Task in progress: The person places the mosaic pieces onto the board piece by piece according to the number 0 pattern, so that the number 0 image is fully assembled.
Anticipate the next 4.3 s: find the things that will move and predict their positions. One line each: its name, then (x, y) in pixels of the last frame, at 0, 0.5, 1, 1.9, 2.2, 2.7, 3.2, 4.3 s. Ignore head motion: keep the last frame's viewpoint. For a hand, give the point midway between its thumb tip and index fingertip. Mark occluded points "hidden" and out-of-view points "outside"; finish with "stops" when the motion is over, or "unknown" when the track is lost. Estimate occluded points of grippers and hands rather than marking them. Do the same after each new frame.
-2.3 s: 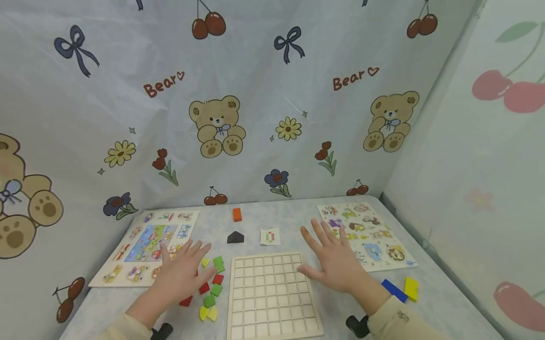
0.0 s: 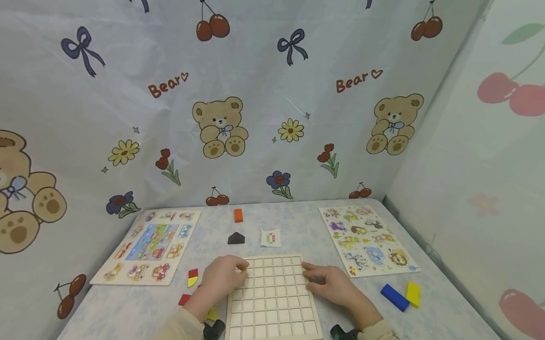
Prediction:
yellow quarter-circle mosaic piece: (244, 269) (260, 271) stops
red square mosaic piece: (193, 273) (193, 273) (193, 273) (193, 273) (193, 273) (193, 273) (194, 273) (270, 269)
left hand: (251, 271) (265, 272) (263, 274) (259, 267) (221, 252) (193, 273) (195, 275) (271, 267)

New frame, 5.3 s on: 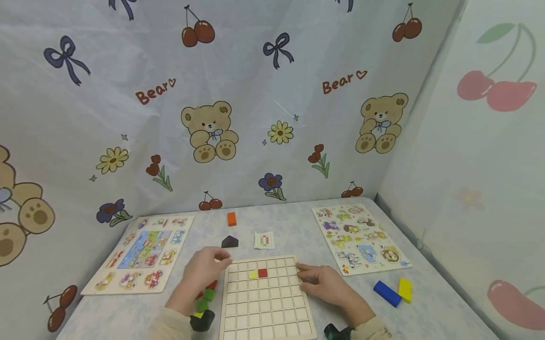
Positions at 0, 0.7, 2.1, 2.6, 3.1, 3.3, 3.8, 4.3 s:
yellow quarter-circle mosaic piece: hidden (187, 284) (250, 269) (273, 270) stops
left hand: (234, 261) (190, 283) (251, 264) (275, 269) (275, 271) (275, 271) (226, 260) (219, 274)

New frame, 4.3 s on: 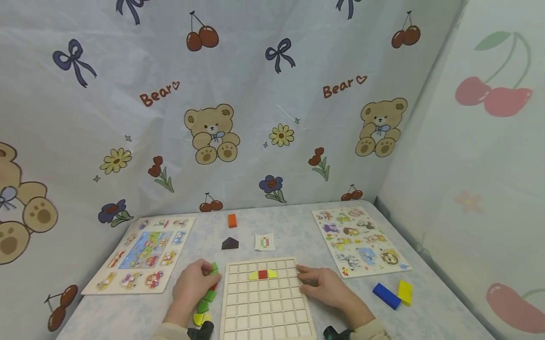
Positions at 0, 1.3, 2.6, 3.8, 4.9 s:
green square mosaic piece: (214, 274) (251, 279) (253, 285) stops
green square mosaic piece: (214, 266) (214, 266) hidden (242, 276) (254, 296)
left hand: (219, 275) (256, 283) (232, 263) (245, 278) (258, 302)

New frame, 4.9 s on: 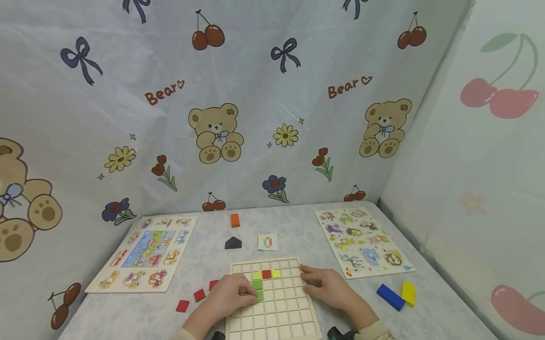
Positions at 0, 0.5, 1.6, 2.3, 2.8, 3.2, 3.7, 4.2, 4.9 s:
green square mosaic piece: hidden hidden (242, 300) (260, 308) stops
yellow quarter-circle mosaic piece: (211, 321) (211, 321) (211, 321) (211, 321) (211, 321) (211, 321) (211, 321) (214, 317) (244, 313)
left hand: (262, 302) (245, 270) (244, 305) (263, 317) (262, 315) (255, 308) (218, 312) (220, 319) (247, 315)

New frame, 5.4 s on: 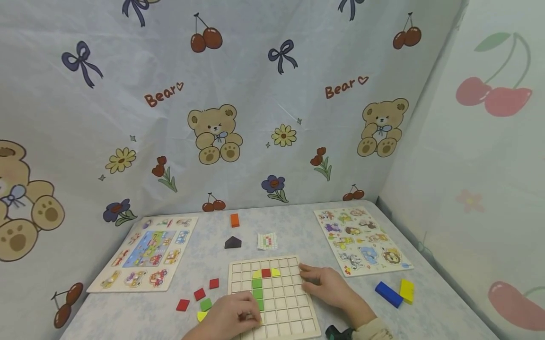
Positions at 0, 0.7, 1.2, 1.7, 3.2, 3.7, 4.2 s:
yellow quarter-circle mosaic piece: (250, 314) (260, 318) stops
green square mosaic piece: (205, 304) (205, 304) (205, 304) hidden (246, 306) (273, 320) (273, 316)
left hand: (264, 327) (263, 324) (265, 323) (236, 286) (249, 310) (276, 326) (276, 323)

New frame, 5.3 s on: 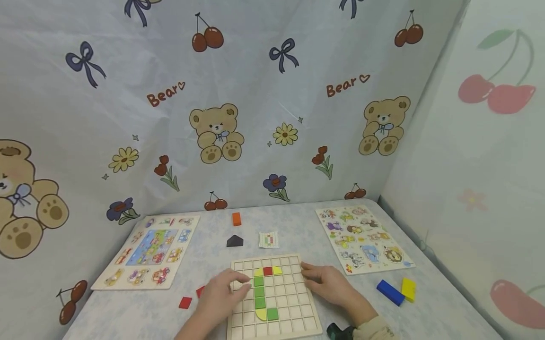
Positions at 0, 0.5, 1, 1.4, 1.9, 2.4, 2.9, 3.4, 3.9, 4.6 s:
red square mosaic piece: hidden (215, 280) (226, 279) (253, 281) (279, 283) stops
red square mosaic piece: (200, 292) (200, 292) (200, 292) (200, 292) (200, 292) (200, 292) (200, 292) (202, 290) (209, 286) (272, 290)
left hand: (253, 286) (220, 282) (230, 280) (258, 283) (284, 288) (282, 283) (212, 282) (204, 297) (212, 294) (274, 297)

